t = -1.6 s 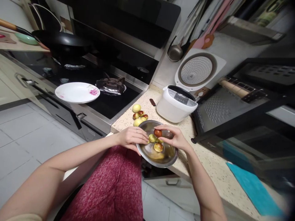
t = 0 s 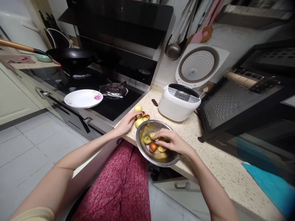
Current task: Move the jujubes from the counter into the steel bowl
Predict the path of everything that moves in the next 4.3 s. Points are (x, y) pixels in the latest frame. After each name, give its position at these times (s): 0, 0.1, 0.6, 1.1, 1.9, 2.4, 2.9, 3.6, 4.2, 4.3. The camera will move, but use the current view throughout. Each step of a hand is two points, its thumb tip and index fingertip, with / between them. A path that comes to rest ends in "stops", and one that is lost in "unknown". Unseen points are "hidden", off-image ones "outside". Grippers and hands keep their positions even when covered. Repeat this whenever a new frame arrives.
mottled yellow-red jujube: (138, 117) (137, 117) (135, 118) (134, 123) (148, 148) stops
left hand: (137, 117)/(143, 113) (137, 118)/(145, 115) (135, 121)/(140, 117) (139, 126)/(143, 119) (153, 149)/(158, 146) (147, 135)/(153, 137) (143, 117)/(149, 113) (140, 118)/(146, 114) stops
right hand: (156, 143)/(153, 140) (156, 142)/(153, 140) (156, 141)/(153, 140) (156, 140)/(153, 139) (157, 139)/(153, 138) (157, 138)/(152, 137) (158, 135)/(153, 132) stops

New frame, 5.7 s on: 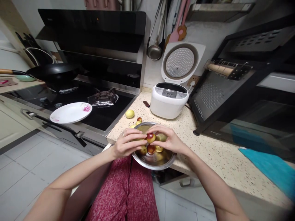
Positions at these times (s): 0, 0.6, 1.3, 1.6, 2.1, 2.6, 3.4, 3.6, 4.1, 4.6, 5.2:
dark red speckled jujube: (140, 120) (140, 120) (140, 120) (140, 120) (139, 119) (142, 116) (148, 133) (148, 133) (147, 134) (143, 138) (143, 138)
left hand: (141, 148)/(148, 141) (135, 159)/(145, 145) (138, 161)/(143, 149) (138, 163)/(139, 152) (138, 165)/(138, 152) (138, 165)/(138, 153) (138, 161)/(138, 152) (137, 161)/(138, 152) (138, 160)/(138, 151) (138, 163)/(137, 153) (142, 178)/(138, 163)
right hand: (150, 144)/(146, 134) (156, 134)/(148, 131) (157, 134)/(151, 135) (155, 121)/(150, 121) (141, 121)/(135, 120) (142, 119)/(138, 117) (150, 135)/(144, 131) (150, 136)/(143, 132) (150, 137)/(143, 135) (150, 124)/(145, 124) (139, 125)/(136, 122)

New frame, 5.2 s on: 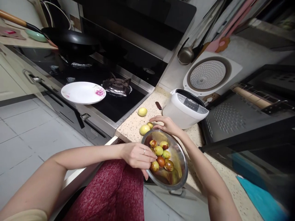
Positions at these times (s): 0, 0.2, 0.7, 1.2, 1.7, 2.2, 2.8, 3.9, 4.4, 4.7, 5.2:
steel bowl: (165, 159) (166, 162) (166, 162) (166, 157) (166, 154) (166, 153) (166, 153) (172, 157) (168, 155) (166, 154) (162, 148)
large pale yellow-green fruit: (145, 130) (145, 130) (145, 130) (145, 130) (145, 130) (145, 130) (145, 131) (162, 144) (164, 142) (163, 142) (165, 139)
small yellow-green jujube: (150, 125) (150, 126) (152, 122) (163, 133) (164, 138) (164, 141) (163, 137) stops
left hand: (148, 182)/(145, 166) (148, 188)/(146, 169) (151, 188)/(147, 168) (153, 176)/(149, 162) (150, 165)/(152, 158) (147, 154)/(158, 146) (147, 133)/(153, 127) (161, 154)/(172, 147) (148, 161)/(156, 152) (149, 161)/(153, 152) (144, 153)/(150, 145)
right hand: (152, 127)/(149, 123) (150, 128)/(146, 124) (152, 125)/(148, 121) (165, 137)/(161, 131) (165, 141)/(161, 138) (164, 142)/(160, 141) (164, 141)/(159, 140) (162, 153)/(160, 138) (164, 151)/(162, 138) (164, 150)/(161, 137) (166, 146)/(163, 134)

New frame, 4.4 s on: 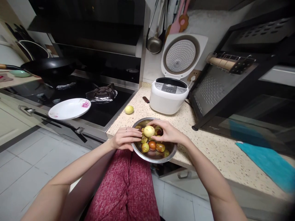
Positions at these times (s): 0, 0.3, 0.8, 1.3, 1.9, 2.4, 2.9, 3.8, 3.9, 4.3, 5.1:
steel bowl: (154, 141) (154, 140) (150, 136) (150, 136) (150, 136) (150, 136) (150, 136) (151, 135) (149, 135) (147, 136) (165, 135)
large pale yellow-green fruit: (149, 131) (148, 131) (149, 128) (150, 128) (152, 130) (156, 130) (157, 130) (159, 135) stops
large yellow-green fruit: (129, 109) (129, 109) (129, 109) (131, 109) (129, 113) (130, 112) (146, 133) (147, 143) stops
left hand: (134, 151)/(142, 141) (136, 151)/(141, 142) (129, 145)/(136, 137) (133, 117)/(134, 107) (129, 117)/(132, 111) (132, 117)/(129, 108) (143, 138)/(151, 130) (130, 130)/(135, 127) (125, 129)/(132, 127) (120, 129)/(128, 125) (127, 118)/(130, 112)
right hand: (151, 138)/(146, 127) (150, 137)/(145, 126) (152, 134)/(146, 123) (150, 135)/(145, 123) (150, 138)/(144, 125) (150, 138)/(144, 125) (150, 138)/(144, 125) (157, 120)/(152, 118) (159, 120)/(155, 118) (154, 157)/(151, 146) (179, 153)/(173, 151)

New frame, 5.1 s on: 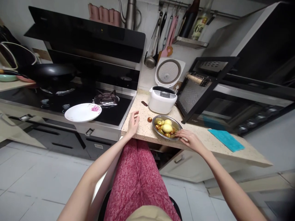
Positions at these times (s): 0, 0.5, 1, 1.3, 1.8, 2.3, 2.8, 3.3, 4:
dark red jujube: (149, 119) (149, 119) (161, 123) (172, 130) (177, 133) stops
left hand: (139, 117)/(140, 112) (150, 121)/(153, 119) (162, 128)/(163, 123) (168, 135)/(173, 130) (162, 137)/(168, 132) (158, 136)/(165, 134) (157, 136)/(163, 135) (155, 130)/(160, 125) (156, 128)/(159, 121)
right hand: (179, 137)/(174, 138) (175, 140)/(170, 139) (171, 140)/(168, 135) (166, 134)/(167, 128) (171, 135)/(170, 131) (173, 135)/(170, 136) (179, 142)/(176, 139) (171, 141)/(169, 138) (174, 128)/(175, 129)

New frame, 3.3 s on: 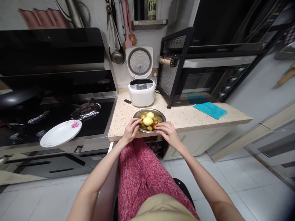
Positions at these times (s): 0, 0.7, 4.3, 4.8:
steel bowl: (149, 120) (144, 118) (144, 104) (146, 103)
large yellow-green fruit: (147, 122) (147, 122) (128, 124) (129, 121)
left hand: (138, 126)/(142, 120) (140, 124)/(140, 116) (138, 125)/(131, 113) (137, 125)/(131, 113)
right hand: (157, 132)/(155, 129) (157, 118)/(160, 118) (148, 96)/(148, 97) (152, 101)/(156, 108)

